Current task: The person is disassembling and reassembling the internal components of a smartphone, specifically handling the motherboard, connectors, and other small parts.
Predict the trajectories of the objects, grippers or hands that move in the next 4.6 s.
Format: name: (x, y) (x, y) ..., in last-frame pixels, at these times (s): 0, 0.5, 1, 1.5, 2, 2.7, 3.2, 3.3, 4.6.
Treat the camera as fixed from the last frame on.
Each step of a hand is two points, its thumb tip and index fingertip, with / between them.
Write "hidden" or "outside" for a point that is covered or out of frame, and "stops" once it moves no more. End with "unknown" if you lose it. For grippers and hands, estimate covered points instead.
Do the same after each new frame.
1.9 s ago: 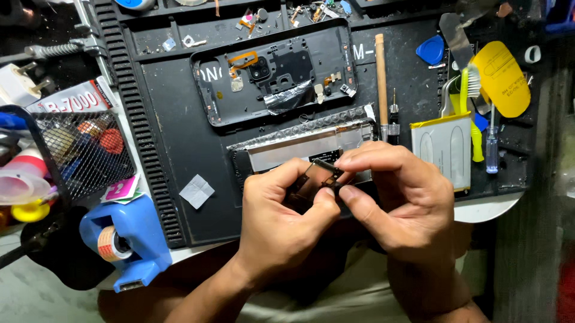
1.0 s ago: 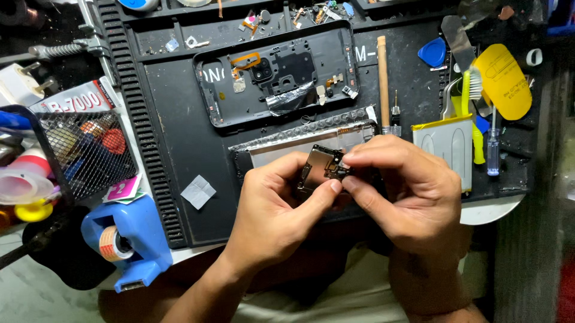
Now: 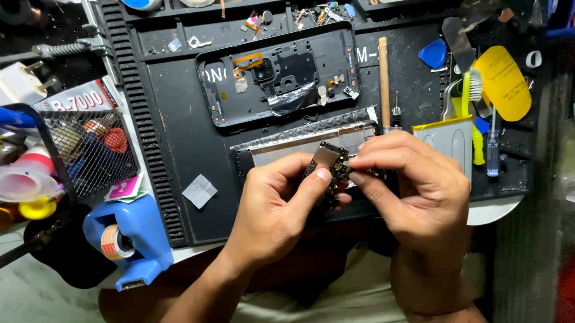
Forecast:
phone motherboard: (328, 163) (331, 163) (330, 163) (327, 162) (321, 170) (320, 169) (322, 170) (322, 171) (327, 198)
small black camera module: (346, 170) (347, 170) (346, 170) (344, 166) (339, 169) (344, 171) (347, 171) (346, 171) (350, 204)
left hand: (327, 172)/(340, 182) (333, 172)/(347, 176) (331, 171)/(345, 175) (329, 172)/(343, 176) (331, 176)/(322, 196) (332, 178)/(334, 186) (335, 180)/(337, 185) (337, 182)/(340, 183) (343, 209)/(339, 210)
right hand: (347, 168)/(354, 163) (350, 169)/(354, 167) (348, 169)/(355, 168) (344, 166)/(348, 164) (340, 172)/(342, 169) (351, 180)/(353, 152) (347, 181)/(360, 143) (348, 181)/(361, 143) (382, 190)/(394, 168)

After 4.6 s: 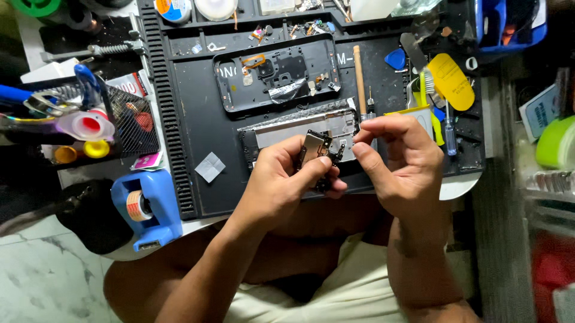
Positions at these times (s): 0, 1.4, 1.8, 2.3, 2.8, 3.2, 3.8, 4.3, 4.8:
phone motherboard: (318, 153) (286, 194) (299, 217) (381, 266) (316, 161) (292, 121) (299, 132) (307, 132) (311, 132)
left hand: (331, 158)/(328, 163) (301, 201)/(303, 196) (317, 227)/(315, 221) (419, 271)/(406, 219) unknown
right hand: (359, 144)/(367, 126) (343, 167)/(367, 150) (351, 172)/(369, 156) (348, 172)/(366, 154) (348, 176)/(365, 156) (354, 169)/(372, 150) (352, 109)/(354, 93) (357, 114)/(357, 103) (358, 113)/(359, 104)

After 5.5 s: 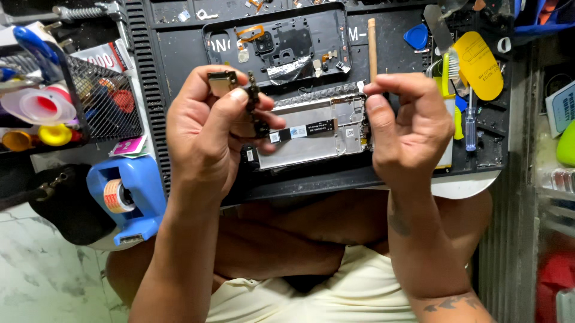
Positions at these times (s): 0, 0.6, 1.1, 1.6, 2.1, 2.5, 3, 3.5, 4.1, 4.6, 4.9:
phone motherboard: (241, 106) (306, 113) (311, 112) (307, 118) (264, 127) (270, 130) (223, 103) (215, 81) (254, 85) (265, 100) (270, 102)
left hand: (241, 93)/(240, 84) (240, 109)/(300, 64) (249, 97)/(311, 74) (275, 108)/(310, 82) (202, 80)/(308, 80) (251, 99)/(304, 86) (183, 73)/(219, 68) (142, 72)/(197, 45) (174, 87)/(239, 39) (187, 105)/(258, 46) (216, 96)/(267, 50)
right hand: (376, 96)/(379, 84) (396, 93)/(399, 80) (386, 95)/(389, 85) (382, 96)/(385, 85) (380, 97)/(382, 86) (393, 94)/(396, 84) (417, 63)/(424, 49) (436, 27)/(431, 23) (396, 57)/(405, 76) (321, 62)/(315, 45) (327, 63)/(327, 63)

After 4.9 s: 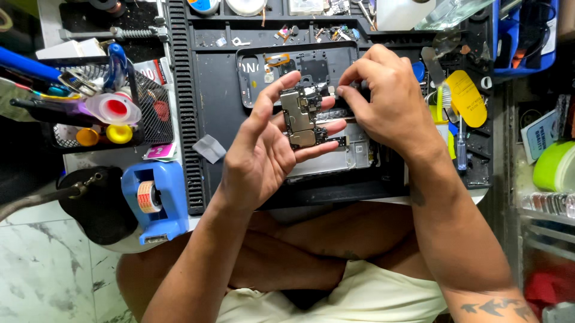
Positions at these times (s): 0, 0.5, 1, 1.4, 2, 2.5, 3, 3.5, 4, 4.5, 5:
phone motherboard: (303, 117) (311, 121) (319, 130) (317, 138) (319, 131) (318, 133) (319, 130) (319, 125) stops
small camera module with flex connector: hidden hidden hidden hidden hidden (382, 102) (367, 119) stops
left hand: (265, 108)/(299, 74) (308, 124)/(318, 110) (305, 154)/(335, 138) (300, 152)/(335, 124) (312, 148)/(324, 86) (316, 128)/(318, 87) (307, 125)/(317, 87) (309, 135)/(323, 90) (310, 134)/(325, 90) (313, 131)/(323, 84) (314, 132)/(329, 92)
right hand: (343, 88)/(343, 88) (342, 84)/(341, 72) (335, 87)/(331, 87) (336, 90)/(333, 91) (329, 93)/(333, 91) (383, 100)/(393, 90) (369, 118)/(374, 115) stops

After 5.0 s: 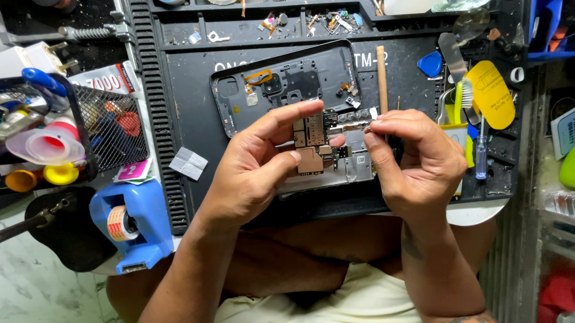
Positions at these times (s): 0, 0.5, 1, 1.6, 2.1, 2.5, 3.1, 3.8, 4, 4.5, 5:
phone motherboard: (312, 143) (320, 151) (320, 128) (322, 134) (325, 139) (327, 138) (321, 143) (325, 148) stops
small camera module with flex connector: (367, 128) (368, 129) (369, 128) (369, 130) (369, 130) (369, 129) (368, 131) (357, 151) (353, 152) (353, 150) (345, 158)
left hand: (303, 153)/(321, 104) (306, 156)/(328, 113) (317, 150)/(338, 139) (330, 171)/(325, 111) (332, 174)/(332, 118) (329, 170)/(329, 121) (321, 155)/(325, 150) (327, 156)/(320, 161) (329, 157)/(334, 148) (330, 163)/(326, 130) (327, 159)/(328, 124)
right hand: (372, 131)/(374, 129) (372, 131)/(375, 128) (373, 132)/(377, 129) (374, 132)/(376, 129) (372, 131)/(376, 129) (373, 132)/(377, 129) (374, 132)/(374, 130) (358, 156)/(369, 148) (353, 157)/(360, 152) (357, 152)/(364, 151) (349, 158)/(356, 150)

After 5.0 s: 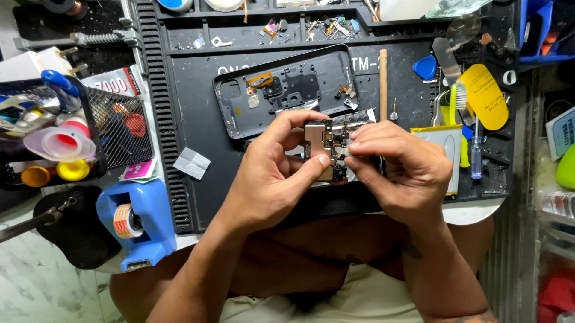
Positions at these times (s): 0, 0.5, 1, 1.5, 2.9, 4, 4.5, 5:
phone motherboard: (323, 148) (323, 147) (324, 147) (325, 147) (324, 147) (260, 125) (256, 120) (293, 144)
left hand: (326, 157)/(327, 124) (330, 160)/(330, 127) (332, 160)/(330, 130) (333, 161)/(330, 131) (332, 158)/(328, 133) (270, 134)/(254, 100) (266, 127)/(251, 89) (303, 150)/(285, 121)
right hand: (347, 156)/(354, 149) (342, 159)/(350, 156) (337, 162)/(346, 161) (336, 164)/(345, 164) (351, 155)/(351, 156) (431, 97)/(438, 89) (388, 98)/(386, 96) (336, 98)/(331, 88)

